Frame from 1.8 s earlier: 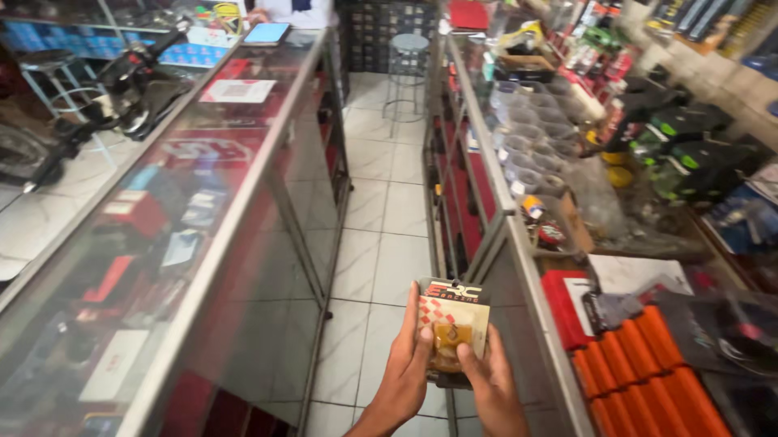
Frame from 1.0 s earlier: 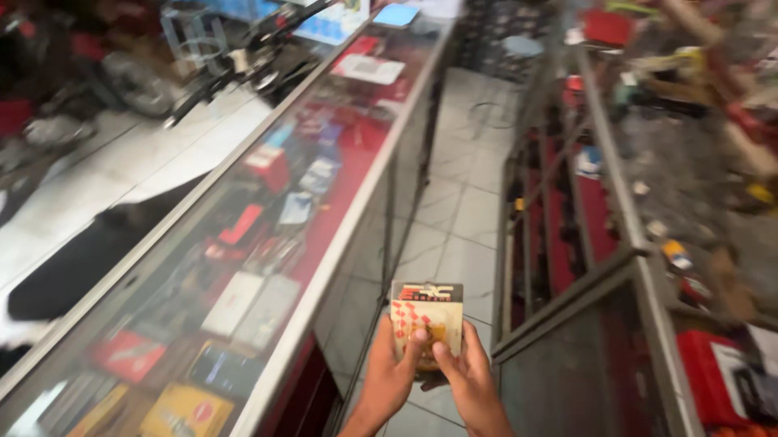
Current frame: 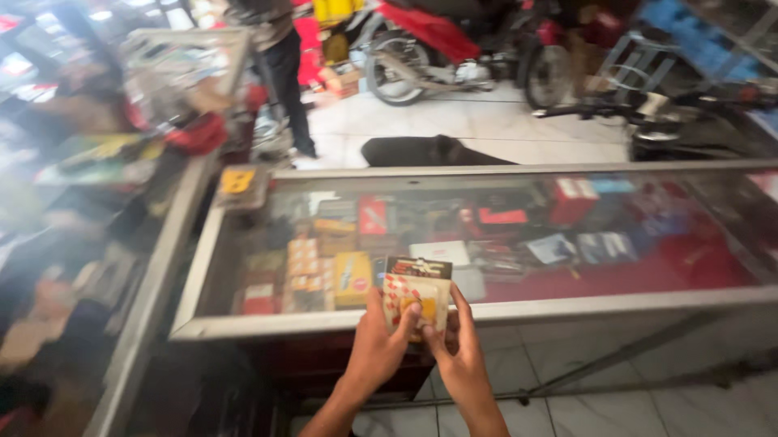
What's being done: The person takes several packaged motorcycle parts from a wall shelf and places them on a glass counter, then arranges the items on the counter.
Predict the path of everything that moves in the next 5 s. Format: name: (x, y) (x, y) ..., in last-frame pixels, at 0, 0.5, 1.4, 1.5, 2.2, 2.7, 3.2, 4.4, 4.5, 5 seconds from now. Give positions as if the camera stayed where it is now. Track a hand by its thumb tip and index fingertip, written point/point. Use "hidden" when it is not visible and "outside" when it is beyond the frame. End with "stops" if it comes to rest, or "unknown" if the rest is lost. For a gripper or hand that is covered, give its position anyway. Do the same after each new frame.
ERC checkered card packs of yellow parts: (416, 295) (326, 275) (294, 226) (297, 219) (299, 195) (295, 193) (295, 192) (289, 190) stops
left hand: (416, 306)/(398, 295) (332, 278)/(297, 262) (301, 262)/(268, 228) (301, 259)/(270, 224) (303, 243)/(274, 213) (296, 240)/(270, 215) (297, 240)/(271, 215) (355, 245)/(345, 207) (376, 249)/(369, 212) (437, 295)/(439, 253)
right hand: (426, 327)/(451, 284) (338, 316)/(353, 247) (301, 252)/(319, 203) (302, 245)/(316, 199) (300, 218)/(315, 171) (299, 214)/(310, 172) (299, 214)/(309, 171) (366, 245)/(372, 211) (386, 253)/(386, 219) (441, 308)/(459, 264)

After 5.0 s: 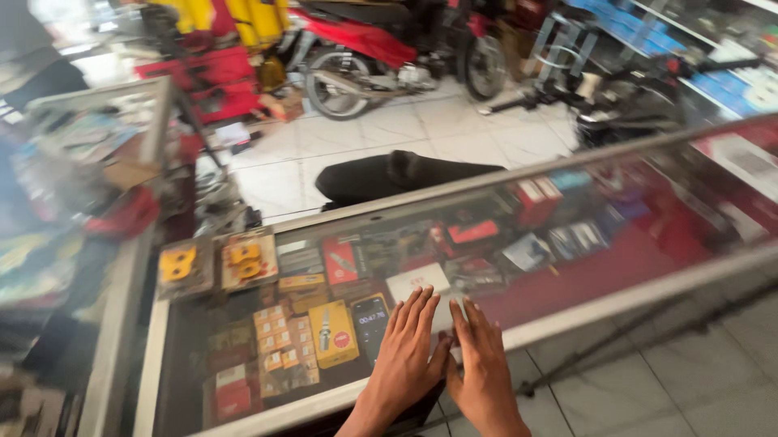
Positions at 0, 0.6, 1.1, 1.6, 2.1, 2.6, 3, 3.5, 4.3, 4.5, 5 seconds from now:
left hand: (442, 342)/(433, 297) outside outside unknown
right hand: (449, 354)/(456, 303) outside outside unknown

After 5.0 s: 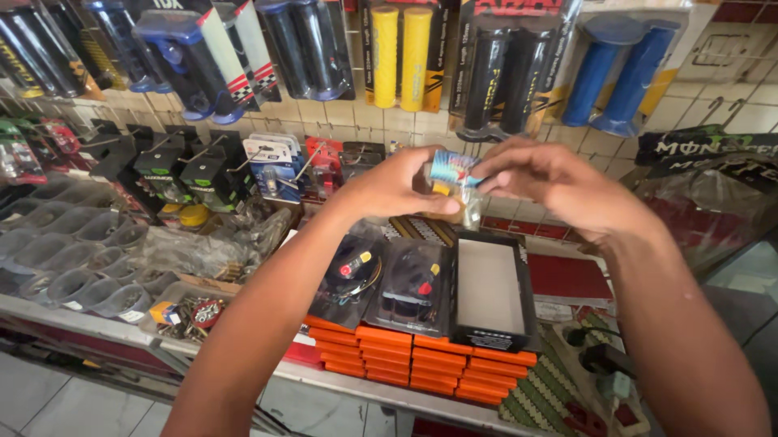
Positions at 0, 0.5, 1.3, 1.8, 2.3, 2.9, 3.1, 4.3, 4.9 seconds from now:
teal star-label packet of yellow parts: (455, 186) (419, 203) (244, 423) outside outside hidden hidden hidden hidden
left hand: (455, 204)/(460, 172) (416, 234)/(410, 189) outside/(229, 434) outside outside unknown
right hand: (499, 185)/(476, 179) (461, 263)/(499, 170) outside/(251, 412) outside outside unknown

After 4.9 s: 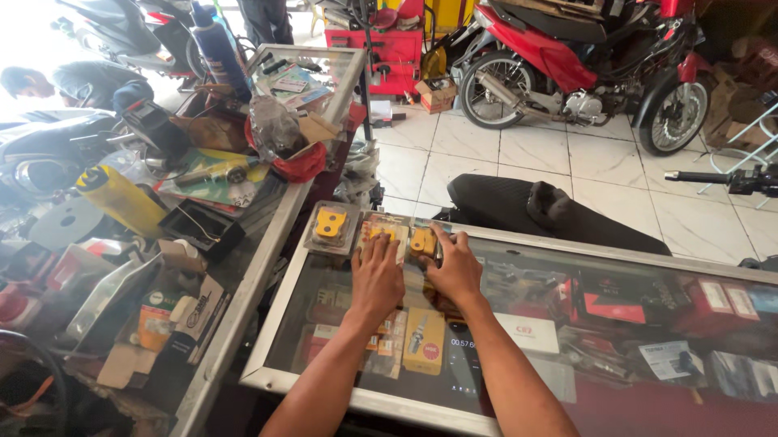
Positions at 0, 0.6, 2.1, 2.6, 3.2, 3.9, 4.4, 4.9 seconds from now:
teal star-label packet of yellow parts: (424, 240) (422, 241) (462, 277) hidden hidden hidden hidden hidden
left hand: (400, 268)/(395, 240) (402, 269)/(396, 243) outside outside unknown
right hand: (422, 261)/(433, 224) (422, 262)/(431, 225) outside outside unknown

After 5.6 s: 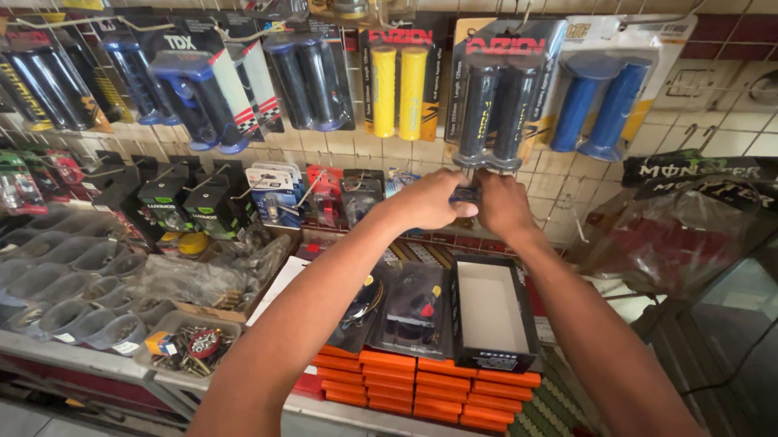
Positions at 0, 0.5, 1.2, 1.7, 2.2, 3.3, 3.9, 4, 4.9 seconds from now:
blue SPEED packet of yellow parts: (466, 200) (466, 225) (459, 227) (462, 214) (446, 225) outside outside outside outside
left hand: (475, 212)/(467, 184) (473, 209)/(470, 202) (470, 209)/(466, 210) (472, 197)/(466, 195) (451, 250)/(451, 217) outside/(274, 434) outside outside outside
right hand: (484, 199)/(476, 185) (488, 207)/(481, 199) (482, 204)/(479, 204) (491, 190)/(486, 187) (473, 231)/(491, 187) outside/(314, 386) outside outside outside

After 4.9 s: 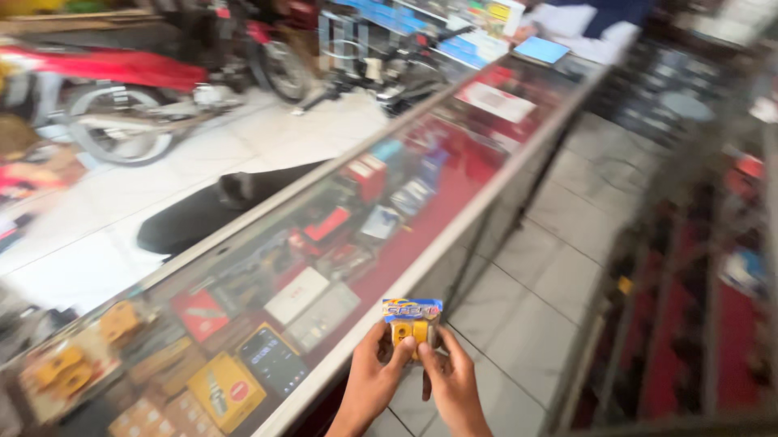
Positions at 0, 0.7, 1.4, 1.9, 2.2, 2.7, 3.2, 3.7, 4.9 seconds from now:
blue SPEED packet of yellow parts: (412, 327) (307, 338) (148, 352) (105, 301) (107, 304) (104, 308) (107, 310) (99, 311) (106, 313)
left hand: (411, 340)/(407, 334) (308, 345)/(275, 346) (180, 380)/(143, 355) (136, 321)/(94, 304) (130, 331)/(94, 309) (123, 343)/(86, 314) (138, 338)/(91, 315) (132, 340)/(89, 315) (221, 314)/(199, 282)
right hand: (422, 344)/(422, 323) (327, 370)/(311, 310) (194, 369)/(166, 319) (133, 322)/(119, 278) (138, 321)/(121, 281) (163, 312)/(124, 278) (150, 326)/(130, 286) (147, 321)/(120, 289) (253, 325)/(238, 294)

